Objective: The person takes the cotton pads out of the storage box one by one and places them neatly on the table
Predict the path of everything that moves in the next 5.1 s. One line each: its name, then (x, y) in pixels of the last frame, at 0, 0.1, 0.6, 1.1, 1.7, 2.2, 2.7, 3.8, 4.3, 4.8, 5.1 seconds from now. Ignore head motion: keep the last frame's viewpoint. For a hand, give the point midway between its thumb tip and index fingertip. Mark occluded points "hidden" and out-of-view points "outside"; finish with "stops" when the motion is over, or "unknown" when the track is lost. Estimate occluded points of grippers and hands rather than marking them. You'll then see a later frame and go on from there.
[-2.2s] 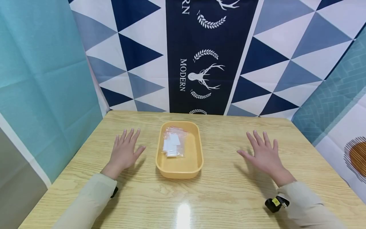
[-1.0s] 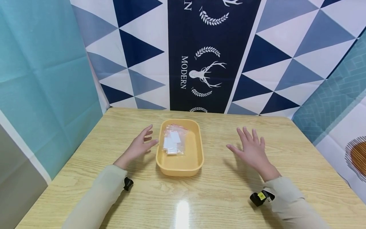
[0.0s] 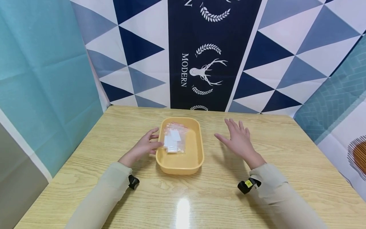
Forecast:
right hand: (227, 126) (225, 126) (218, 123) (210, 119) (201, 113) (198, 109) (189, 110) (178, 130) (180, 138) stops

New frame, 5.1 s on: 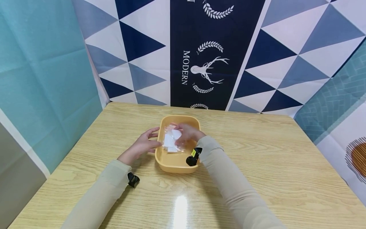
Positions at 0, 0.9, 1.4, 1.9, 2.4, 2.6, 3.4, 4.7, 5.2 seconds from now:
white cotton pad in clear bag: (176, 134) (177, 135) (176, 136) (176, 132) (178, 126) (181, 124) (196, 128) (219, 135) (216, 137)
right hand: (181, 137) (182, 137) (182, 139) (181, 135) (182, 129) (183, 127) (197, 129) (221, 136) (219, 139)

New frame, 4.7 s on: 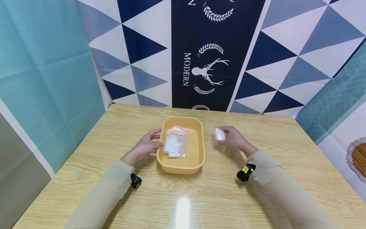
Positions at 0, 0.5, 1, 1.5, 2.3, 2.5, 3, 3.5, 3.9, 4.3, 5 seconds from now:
white cotton pad in clear bag: (220, 135) (216, 137) (215, 141) stops
right hand: (222, 136) (220, 139) (219, 142) (220, 137) (209, 124) (204, 123) (192, 119) (183, 116) (177, 121) (173, 132) (175, 145)

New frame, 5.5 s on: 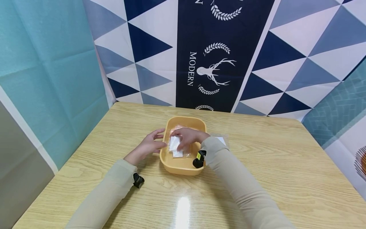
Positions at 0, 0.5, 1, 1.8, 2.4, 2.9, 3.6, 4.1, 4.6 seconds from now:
white cotton pad in clear bag: (175, 144) (174, 137) (176, 134) (190, 131) (205, 142) (218, 153) (224, 170) (221, 180) (222, 181)
right hand: (180, 144) (180, 135) (183, 129) (199, 126) (213, 137) (226, 148) (230, 163) (228, 178) (229, 180)

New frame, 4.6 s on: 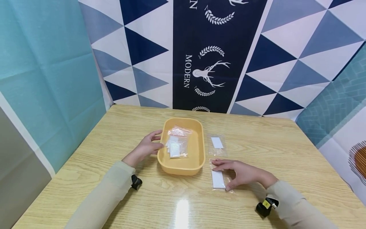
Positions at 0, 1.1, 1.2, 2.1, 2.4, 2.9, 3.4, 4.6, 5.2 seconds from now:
right hand: (225, 179) (221, 147) (220, 144) (201, 129) (196, 124) (188, 119) (183, 118) (178, 139) (181, 144)

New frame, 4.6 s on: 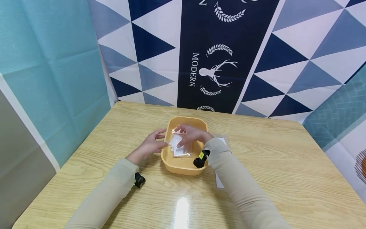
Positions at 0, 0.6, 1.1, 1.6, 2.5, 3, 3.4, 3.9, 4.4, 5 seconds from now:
white cotton pad in clear bag: (178, 149) (180, 148) (180, 146) (177, 140) (185, 131) (200, 136) (215, 144) (233, 153) (245, 156) (245, 158)
right hand: (182, 139) (185, 144) (186, 141) (186, 134) (197, 126) (213, 131) (228, 138) (246, 147) (254, 147) (251, 145)

